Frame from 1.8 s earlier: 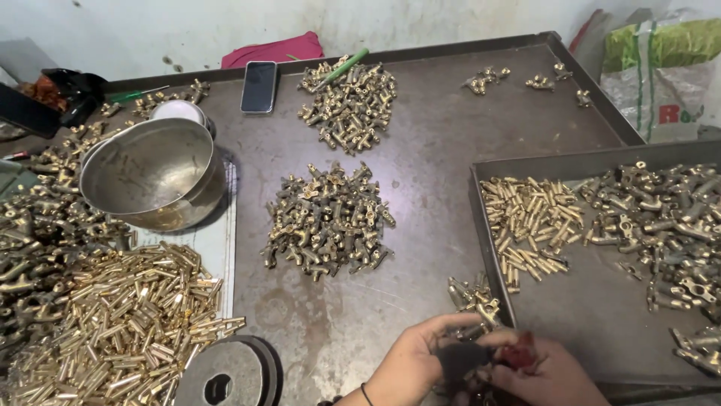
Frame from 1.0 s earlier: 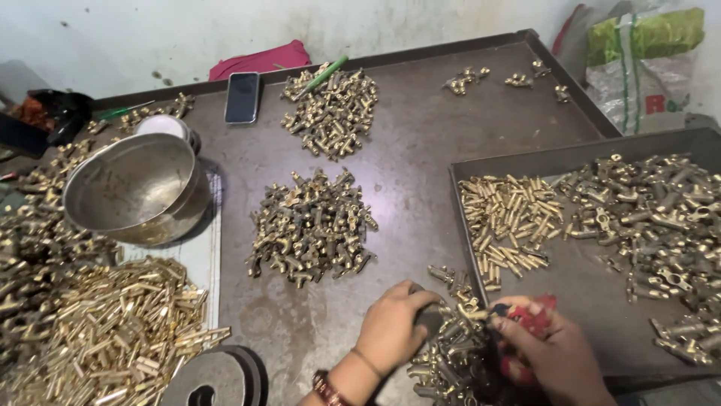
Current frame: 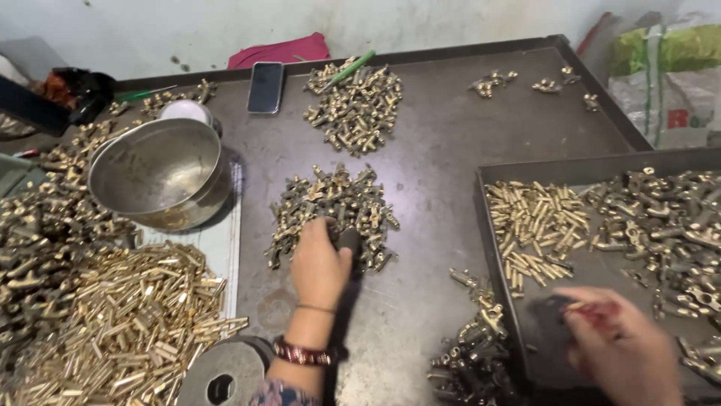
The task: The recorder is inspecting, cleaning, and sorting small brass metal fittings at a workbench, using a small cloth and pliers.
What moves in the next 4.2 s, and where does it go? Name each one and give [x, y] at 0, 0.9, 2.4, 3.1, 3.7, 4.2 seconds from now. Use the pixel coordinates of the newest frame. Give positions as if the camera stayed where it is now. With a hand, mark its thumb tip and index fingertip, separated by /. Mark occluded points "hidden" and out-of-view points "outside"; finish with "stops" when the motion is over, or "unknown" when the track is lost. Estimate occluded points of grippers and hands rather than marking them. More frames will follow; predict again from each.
red patterned cloth: [586, 314] [520, 274] [549, 373] [578, 339] [527, 331] hidden
brass Y-shaped fitting: hidden hidden hidden [463, 289] [479, 316] [357, 263]
left hand: [340, 245]/[329, 222] [500, 373]/[517, 357] [491, 370]/[496, 351] [460, 307]/[481, 271] [465, 338]/[478, 309] [360, 281]/[352, 254]
right hand: [562, 316]/[560, 294] [526, 283]/[511, 262] [531, 378]/[526, 368] [555, 347]/[547, 328] [498, 328]/[503, 310] [536, 378]/[528, 370]

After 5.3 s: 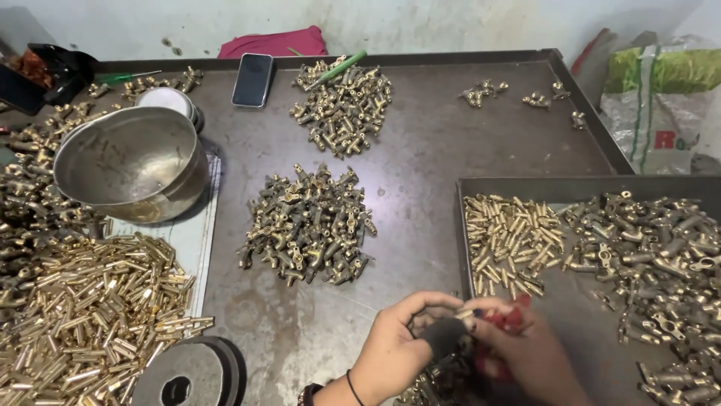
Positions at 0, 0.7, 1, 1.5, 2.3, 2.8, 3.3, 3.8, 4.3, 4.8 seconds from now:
red patterned cloth: [502, 325] [522, 372] [556, 334] [567, 326] [506, 335] [507, 355] [547, 323] [491, 259] [529, 295] [530, 334]
brass Y-shaped fitting: [442, 315] [464, 351] [419, 308] hidden hidden hidden hidden hidden hidden hidden
brass Y-shaped fitting: hidden hidden hidden [457, 323] [455, 330] [451, 345] [392, 305] [323, 275] hidden hidden
left hand: [447, 337]/[461, 304] [457, 355]/[459, 360] [407, 300]/[423, 302] [439, 342]/[450, 315] [426, 350]/[447, 334] [431, 364]/[449, 340] [400, 321]/[396, 303] [332, 295]/[327, 274] [390, 314]/[408, 281] [452, 334]/[461, 303]
right hand: [476, 328]/[467, 317] [484, 370]/[490, 356] [532, 322]/[525, 321] [527, 317]/[524, 310] [481, 335]/[481, 328] [482, 355]/[480, 336] [508, 316]/[503, 291] [494, 275]/[504, 270] [486, 290]/[493, 269] [488, 322]/[486, 304]

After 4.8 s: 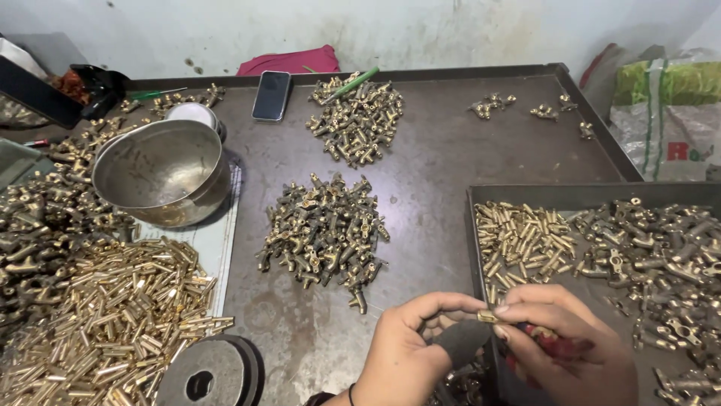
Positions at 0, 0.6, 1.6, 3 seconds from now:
red patterned cloth: [550, 343] [550, 354] [655, 261] [605, 295]
brass Y-shaped fitting: hidden hidden [634, 264] [558, 274]
left hand: [473, 340]/[481, 310] [478, 335]/[486, 309] [471, 352]/[478, 344] [451, 368]/[476, 347]
right hand: [507, 331]/[505, 312] [507, 341]/[511, 322] [638, 273]/[655, 257] [570, 289]/[570, 264]

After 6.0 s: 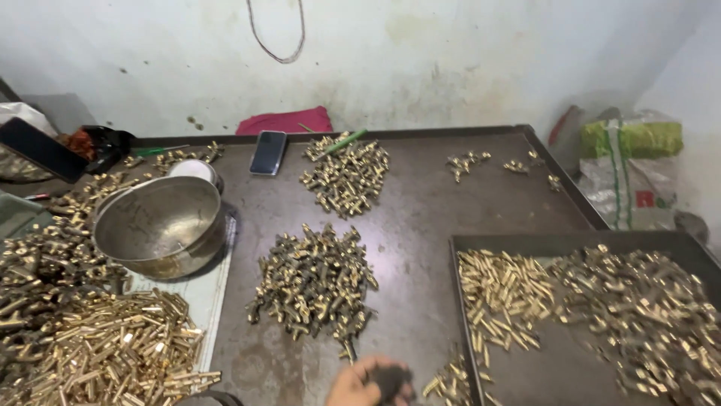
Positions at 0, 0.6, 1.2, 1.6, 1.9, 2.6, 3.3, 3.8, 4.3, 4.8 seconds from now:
red patterned cloth: hidden [511, 313] [494, 388] [474, 405] [495, 391] [430, 328] [474, 359] outside [518, 308] [490, 369]
brass Y-shaped fitting: hidden hidden [435, 368] [437, 396] [442, 398] [391, 344] hidden hidden hidden hidden
left hand: [390, 371]/[402, 360] [454, 397]/[467, 389] [435, 389]/[447, 363] [437, 399]/[443, 392] [438, 397]/[442, 389] [386, 367]/[395, 338] outside/[427, 362] [326, 275]/[339, 259] [422, 393]/[452, 367] [430, 376]/[443, 347]
right hand: [501, 378]/[489, 354] [529, 319]/[537, 318] [470, 373]/[461, 371] outside/[477, 387] [476, 396]/[475, 382] [443, 335]/[449, 328] [452, 371]/[448, 353] outside [524, 323]/[537, 319] [475, 357]/[466, 350]

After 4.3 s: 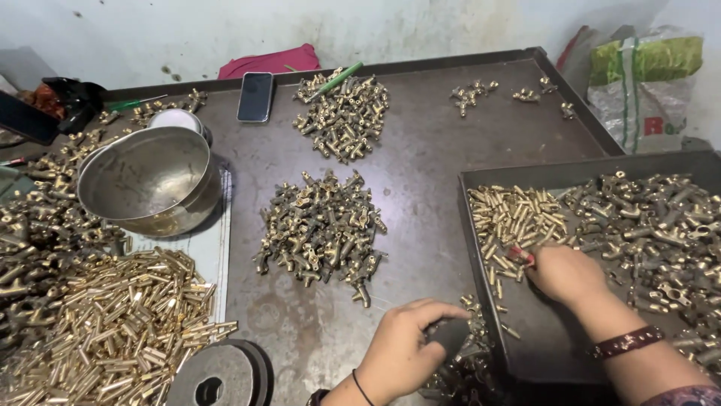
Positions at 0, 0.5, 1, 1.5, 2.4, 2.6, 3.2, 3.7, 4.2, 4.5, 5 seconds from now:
red patterned cloth: [522, 256] [497, 315] [491, 329] [499, 324] [496, 318] [533, 305] [532, 255] [516, 257] [483, 343] [519, 336] [508, 331]
brass Y-shaped fitting: hidden [442, 305] [449, 324] [465, 335] [441, 310] [367, 254] hidden hidden hidden hidden hidden
brass Y-shaped fitting: hidden hidden hidden hidden hidden hidden hidden hidden [433, 295] [455, 318] [457, 330]
left hand: [434, 341]/[463, 315] [441, 325]/[453, 296] [438, 327]/[445, 319] [447, 314]/[454, 282] [431, 324]/[434, 305] [367, 276]/[370, 256] [406, 309]/[417, 279] [440, 350]/[463, 318] [425, 318]/[434, 288] [447, 322]/[455, 309] [449, 333]/[452, 324]
right hand: [528, 270]/[541, 266] [483, 305]/[473, 299] [470, 322]/[464, 311] [475, 328]/[461, 314] [474, 321]/[471, 290] [506, 305]/[501, 287] [523, 266]/[527, 260] [510, 274]/[514, 257] [494, 348]/[482, 345] [506, 330]/[499, 323] [493, 328]/[491, 325]

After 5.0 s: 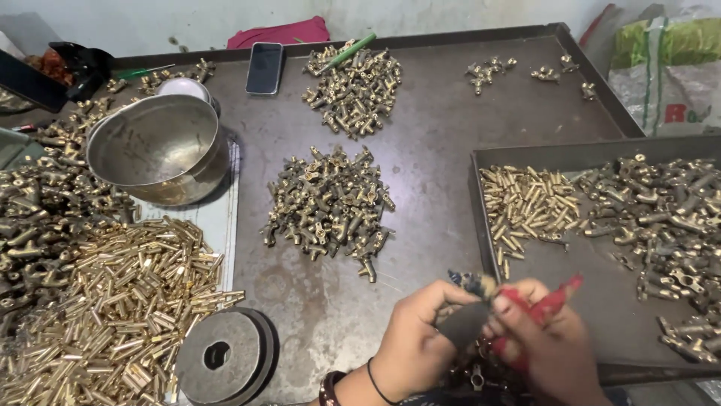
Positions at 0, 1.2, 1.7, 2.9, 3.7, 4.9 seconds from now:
red patterned cloth: [520, 312] [539, 311] [585, 295] [519, 252] [510, 332] [565, 311]
brass Y-shaped fitting: hidden [452, 298] [426, 276] hidden hidden hidden
left hand: [462, 309]/[465, 301] [441, 312]/[453, 296] [414, 287]/[428, 262] [457, 306]/[466, 285] [466, 319]/[475, 319] [429, 299]/[446, 280]
right hand: [506, 310]/[503, 306] [521, 311]/[515, 294] [571, 295]/[563, 276] [513, 267]/[519, 252] [491, 327]/[491, 314] [554, 296]/[541, 280]

